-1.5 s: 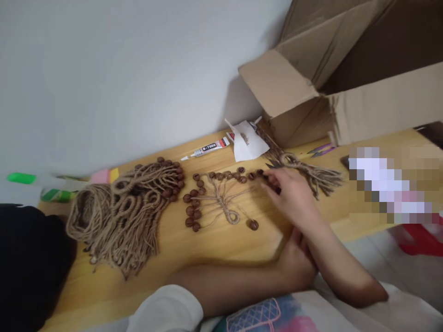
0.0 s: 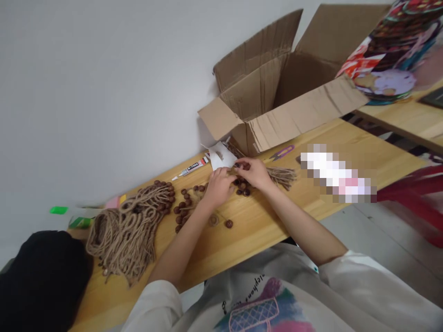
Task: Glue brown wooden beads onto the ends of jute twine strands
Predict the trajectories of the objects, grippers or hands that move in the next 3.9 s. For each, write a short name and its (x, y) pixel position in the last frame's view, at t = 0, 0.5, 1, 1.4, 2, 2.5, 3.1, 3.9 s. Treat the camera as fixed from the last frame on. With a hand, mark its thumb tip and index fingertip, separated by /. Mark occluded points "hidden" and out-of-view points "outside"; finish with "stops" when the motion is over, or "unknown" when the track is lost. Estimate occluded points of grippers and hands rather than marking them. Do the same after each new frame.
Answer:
brown hollow bead half: hidden (192, 190) (190, 199) (172, 188) (128, 163) (124, 170) (126, 164) (131, 163)
brown hollow bead half: hidden hidden hidden (195, 174) (142, 160) (134, 161) (119, 160) (129, 157)
left hand: (234, 187)/(238, 181) (195, 192)/(192, 187) (191, 203)/(190, 196) (175, 191)/(172, 182) (131, 168)/(123, 154) (132, 170)/(115, 156) (128, 167)/(119, 157) (136, 162)/(125, 148)
right hand: (235, 170)/(233, 165) (235, 179)/(234, 177) (221, 182)/(217, 181) (197, 178)/(189, 175) (153, 168)/(127, 156) (146, 173)/(115, 155) (126, 170)/(108, 154) (133, 152)/(119, 153)

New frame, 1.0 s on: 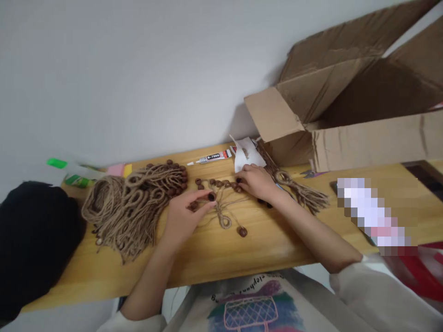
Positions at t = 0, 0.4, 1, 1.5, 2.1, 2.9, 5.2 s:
brown hollow bead half: (211, 196) (206, 185) (193, 155) (199, 171) (205, 164) (204, 160) hidden
brown hollow bead half: hidden (236, 176) (213, 156) (216, 162) (206, 159) (210, 153) hidden
left hand: (213, 202)/(212, 192) (210, 191)/(207, 178) (191, 162)/(193, 141) (203, 172)/(203, 152) (202, 167)/(201, 151) (212, 161)/(209, 137) (276, 194)/(276, 192)
right hand: (240, 183)/(236, 180) (237, 182)/(228, 176) (219, 169)/(197, 145) (218, 179)/(193, 144) (203, 174)/(186, 142) (216, 147)/(196, 141) unknown

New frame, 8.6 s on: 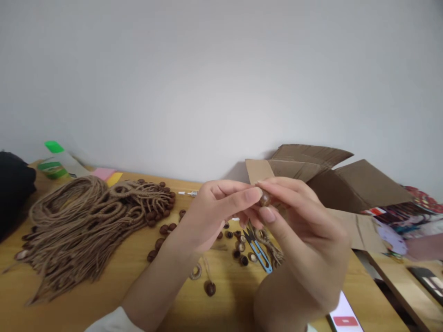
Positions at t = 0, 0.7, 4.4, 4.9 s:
brown hollow bead half: (264, 197) (270, 205) hidden (267, 197)
left hand: (264, 190)/(264, 216) (277, 213)/(279, 204) (266, 208)/(266, 187) (257, 201)/(272, 188)
right hand: (263, 210)/(264, 185) (265, 215)/(267, 197) unknown

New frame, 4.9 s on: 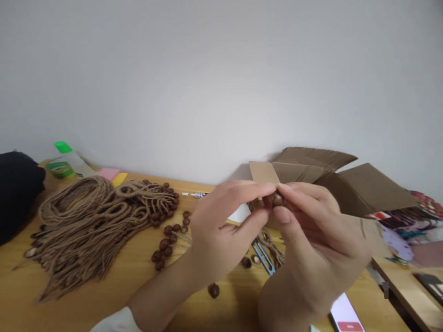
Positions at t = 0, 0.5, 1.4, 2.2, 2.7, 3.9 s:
brown hollow bead half: (278, 200) (282, 199) (286, 196) (286, 195) (287, 198) (309, 207)
brown hollow bead half: (269, 201) (273, 203) (275, 201) (277, 203) (278, 204) (271, 193)
left hand: (266, 204)/(283, 192) (274, 210)/(293, 193) (283, 210)/(297, 190) (289, 218)/(297, 189) (282, 214)/(296, 192) (271, 200)/(279, 182)
right hand: (278, 210)/(285, 184) (282, 207)/(290, 189) (294, 200)/(283, 185) (302, 194)/(274, 191) (300, 198)/(278, 196) (327, 210)/(299, 199)

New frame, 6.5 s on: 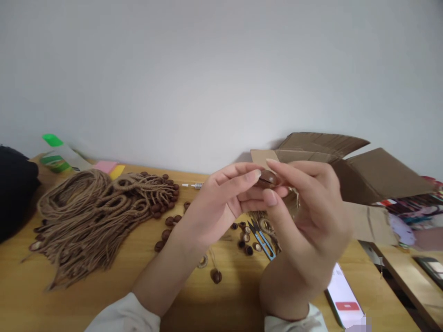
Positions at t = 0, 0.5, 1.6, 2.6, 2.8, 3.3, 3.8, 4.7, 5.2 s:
brown hollow bead half: (269, 176) (271, 177) (273, 181) (268, 171) (272, 171) (269, 175) (269, 175) (273, 181) (275, 184)
brown hollow bead half: (266, 182) (268, 182) (265, 182) (265, 176) (269, 176) (264, 181) (266, 182) (291, 192) (267, 184)
left hand: (262, 170)/(273, 174) (267, 175)/(259, 173) (278, 193)/(276, 171) (260, 163)/(267, 172) (266, 166)/(270, 175) (262, 163)/(268, 176) (255, 165)/(269, 174) (269, 201)/(303, 177) (267, 198)/(292, 172)
right hand: (269, 192)/(270, 165) (275, 186)/(264, 167) (274, 190)/(266, 168) (265, 181)/(266, 162) (268, 182)/(269, 164) (267, 184)/(266, 167) (263, 186)/(267, 168) unknown

